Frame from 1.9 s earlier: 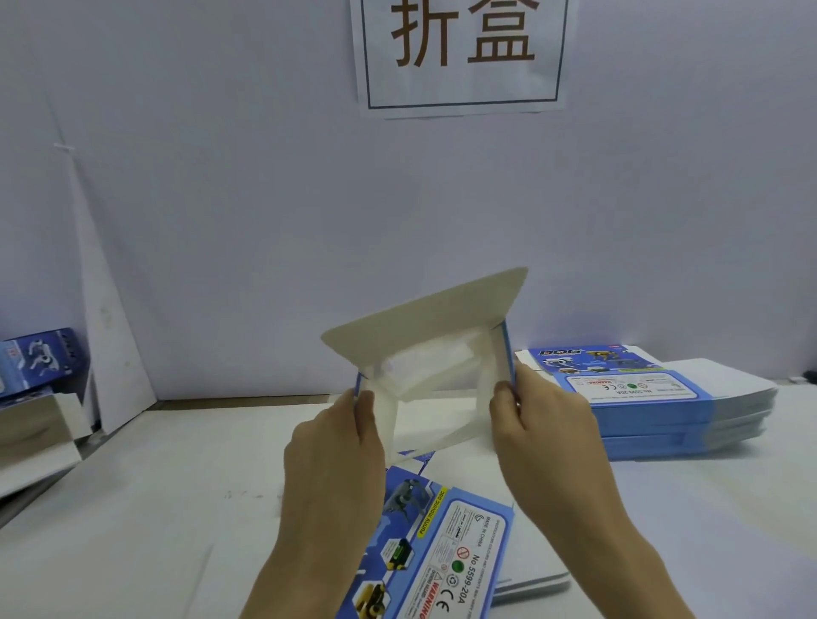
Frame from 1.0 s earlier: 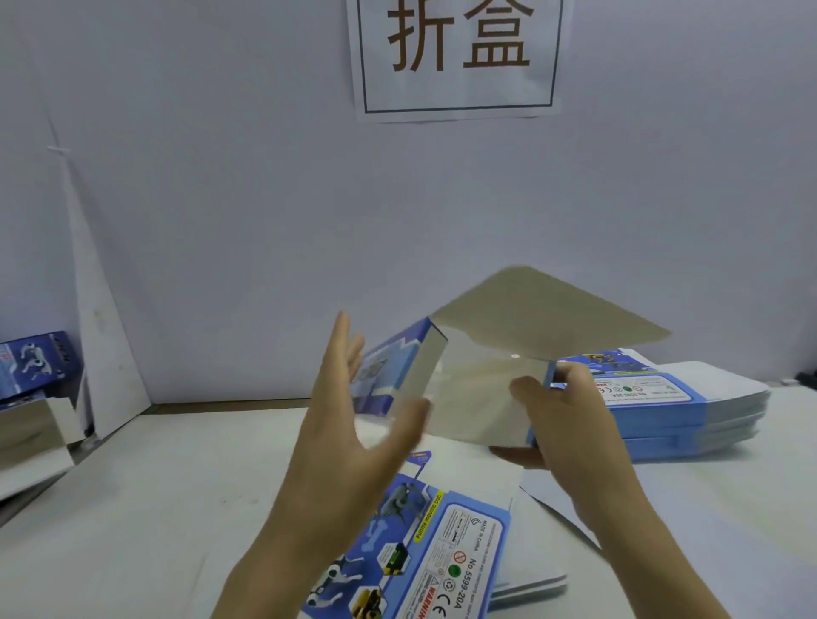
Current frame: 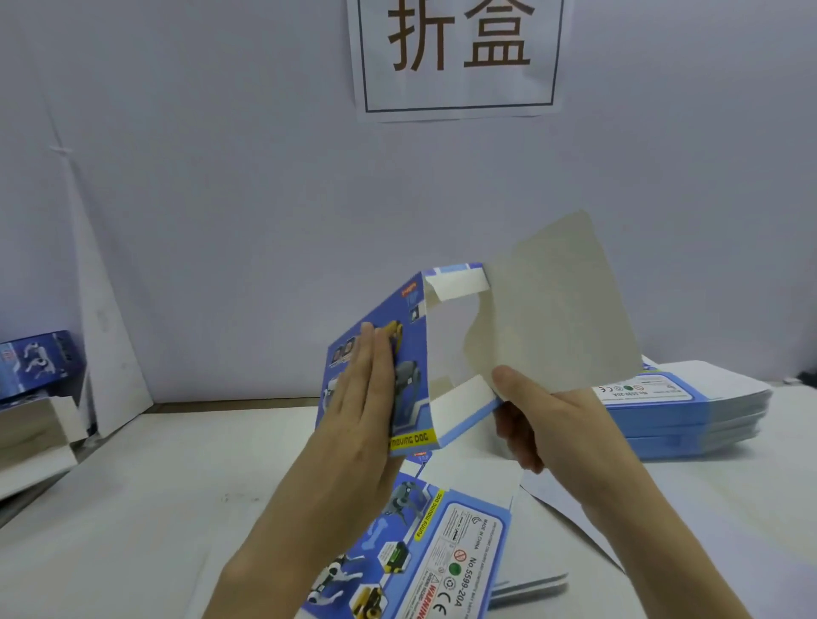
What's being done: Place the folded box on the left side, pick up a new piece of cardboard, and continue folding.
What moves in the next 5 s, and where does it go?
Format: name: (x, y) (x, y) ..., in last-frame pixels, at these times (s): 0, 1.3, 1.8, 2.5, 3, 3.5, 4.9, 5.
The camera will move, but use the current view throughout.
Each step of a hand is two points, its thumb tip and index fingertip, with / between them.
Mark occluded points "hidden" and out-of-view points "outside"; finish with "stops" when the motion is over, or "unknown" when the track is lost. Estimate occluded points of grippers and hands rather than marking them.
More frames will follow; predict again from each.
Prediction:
blue robot dog toy box: (415, 357) (406, 417) (382, 398) (392, 392) (390, 402) (393, 407) (393, 405) (386, 405)
left hand: (422, 430)/(377, 336) (446, 511)/(406, 324) (419, 510)/(372, 323) (429, 487)/(373, 307) (440, 479)/(391, 326) (439, 491)/(397, 327) (451, 488)/(401, 326) (458, 483)/(400, 326)
right hand: (498, 365)/(506, 437) (495, 392)/(473, 392) (554, 349)/(536, 348) (512, 369)/(500, 371) (548, 340)/(512, 356) (547, 349)/(517, 340) (531, 329)/(502, 342) (495, 348)/(469, 331)

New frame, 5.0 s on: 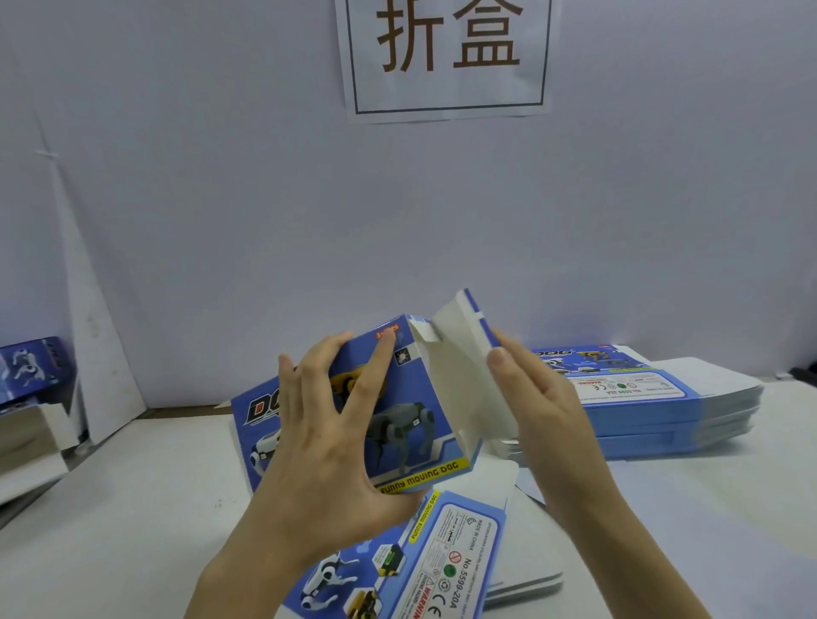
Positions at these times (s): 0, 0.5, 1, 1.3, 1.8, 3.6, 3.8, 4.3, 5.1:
blue robot dog toy box: (377, 408) (352, 407) (347, 410) (361, 410) (366, 414) hidden hidden hidden (424, 340)
left hand: (449, 485)/(390, 329) (438, 484)/(385, 327) (444, 479)/(382, 324) (452, 488)/(387, 323) (442, 469)/(368, 314) unknown
right hand: (486, 349)/(459, 333) (422, 384)/(416, 318) (400, 409)/(403, 326) (413, 408)/(402, 329) (372, 465)/(383, 330) unknown

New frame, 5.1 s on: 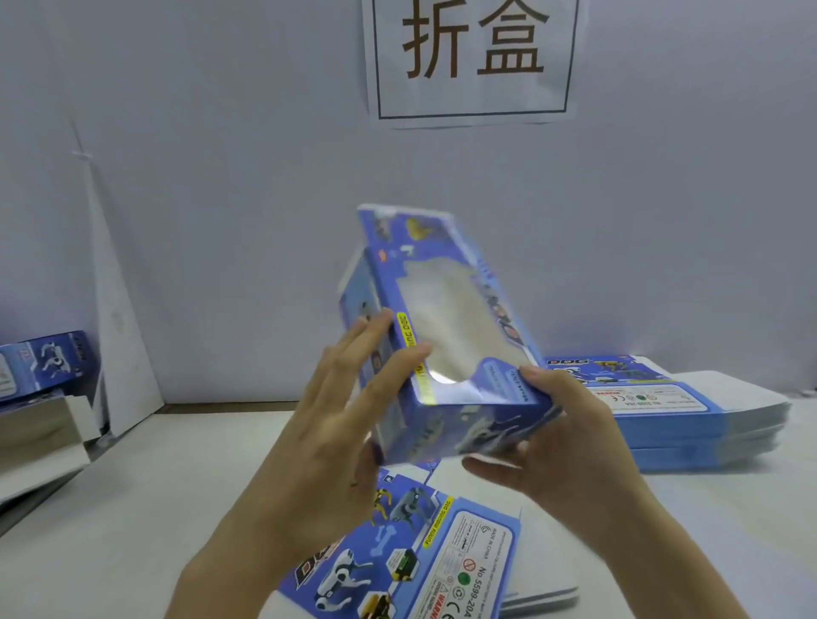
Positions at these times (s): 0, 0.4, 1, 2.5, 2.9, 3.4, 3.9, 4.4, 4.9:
blue robot dog toy box: (447, 345) (341, 321) (436, 395) (461, 467) (451, 474) (446, 475) (443, 475) (443, 487) (447, 481)
left hand: (383, 437)/(423, 341) (383, 390)/(386, 340) (392, 400)/(410, 389) (450, 512)/(397, 368) (450, 487)/(396, 388) (439, 481)/(399, 394) (435, 478)/(398, 392) (391, 425)/(387, 362) (368, 467)/(366, 407)
right hand: (505, 393)/(480, 382) (403, 464)/(419, 366) (493, 383)/(517, 303) (562, 338)/(483, 352) (515, 382)/(477, 385) (514, 410)/(475, 412) (529, 416)/(514, 371) (506, 441)/(500, 392) (509, 444)/(515, 393)

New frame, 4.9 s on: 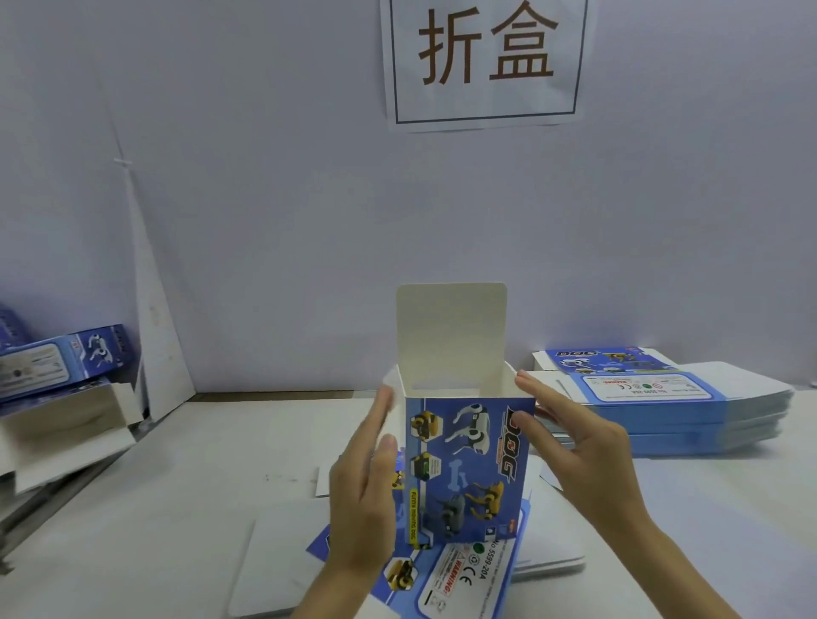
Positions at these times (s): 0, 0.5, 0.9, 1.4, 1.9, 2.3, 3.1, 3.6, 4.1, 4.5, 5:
blue robot dog toy box: (465, 453) (440, 457) (443, 461) (454, 454) (451, 449) (448, 454) (441, 458) (448, 451) (445, 453) (447, 454) (434, 454)
left hand: (394, 440)/(390, 389) (516, 510)/(387, 413) (502, 505)/(381, 415) (508, 499)/(388, 407) (506, 503)/(385, 404) (504, 497)/(379, 410) (499, 497)/(391, 409) (498, 490)/(387, 409) (500, 498)/(381, 412) (445, 493)/(410, 435) (414, 473)/(413, 473)
right hand: (520, 422)/(526, 375) (473, 426)/(482, 418) (469, 300)/(491, 259) (502, 420)/(503, 418) (509, 430)/(510, 423) (505, 348)/(504, 352) (477, 321)/(479, 320) (464, 321)/(461, 314) (471, 521)/(470, 434) (460, 505)/(461, 448) (467, 511)/(471, 442)

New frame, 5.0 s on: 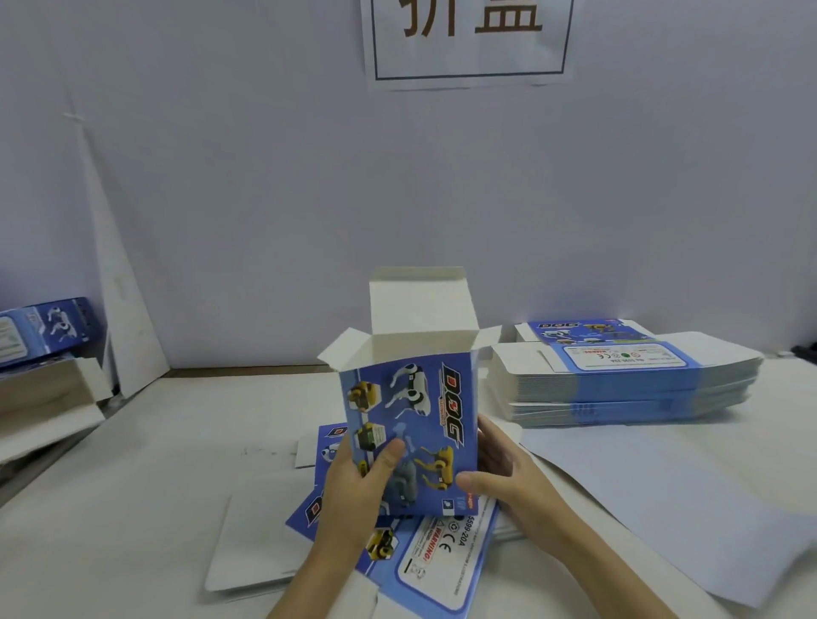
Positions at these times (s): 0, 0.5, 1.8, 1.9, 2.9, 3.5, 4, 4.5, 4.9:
blue robot dog toy box: (414, 421) (426, 421) (34, 262) stops
blue robot dog toy box: (398, 546) (398, 546) (397, 488) (389, 497) (399, 477) (392, 375) (401, 387) (396, 360) (418, 361)
left hand: (394, 442)/(394, 442) (390, 442)/(390, 478) (186, 290)/(201, 295) (327, 373)/(334, 380) (376, 406)/(382, 414) (311, 320)/(332, 308) (357, 330)/(337, 293) (347, 347)/(335, 329) (356, 341)/(349, 329)
right hand: (447, 477)/(452, 410) (450, 473)/(459, 408) (416, 489)/(408, 453) (400, 481)/(388, 467) (441, 417)/(476, 390) (437, 358)/(450, 336) (399, 377)/(389, 360) (446, 351)/(445, 366) (466, 337)/(468, 362)

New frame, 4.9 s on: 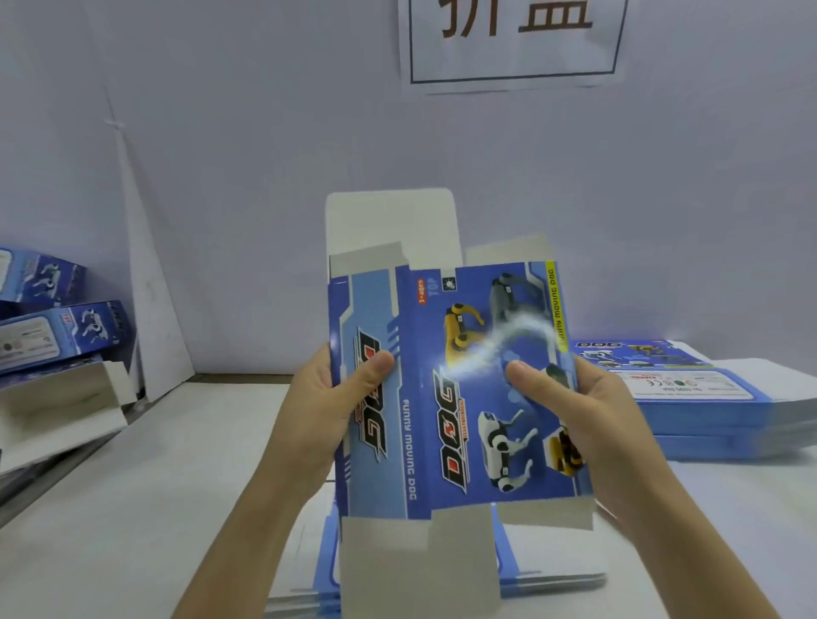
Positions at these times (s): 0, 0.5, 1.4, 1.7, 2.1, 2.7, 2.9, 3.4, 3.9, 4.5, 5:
blue robot dog toy box: (453, 389) (453, 383) (469, 334) (455, 334) (461, 352) (475, 368) (488, 376) (481, 370) (479, 384) (483, 360) (439, 382)
left hand: (384, 362)/(376, 346) (386, 353)/(377, 336) (444, 373)/(360, 274) (428, 421)/(367, 298) (432, 446)/(399, 337) (434, 449)/(415, 345) (454, 446)/(439, 344) (450, 444)/(438, 333) (464, 457)/(444, 331) (444, 339)/(430, 291) (424, 360)/(418, 342)
right hand: (508, 364)/(509, 391) (509, 358)/(508, 374) (523, 348)/(523, 342) (636, 323)/(502, 305) (599, 326)/(507, 334) (574, 326)/(508, 320) (591, 316)/(548, 337) (606, 311)/(548, 309) (537, 350)/(529, 384) (544, 370)/(559, 412) (510, 374)/(515, 419)

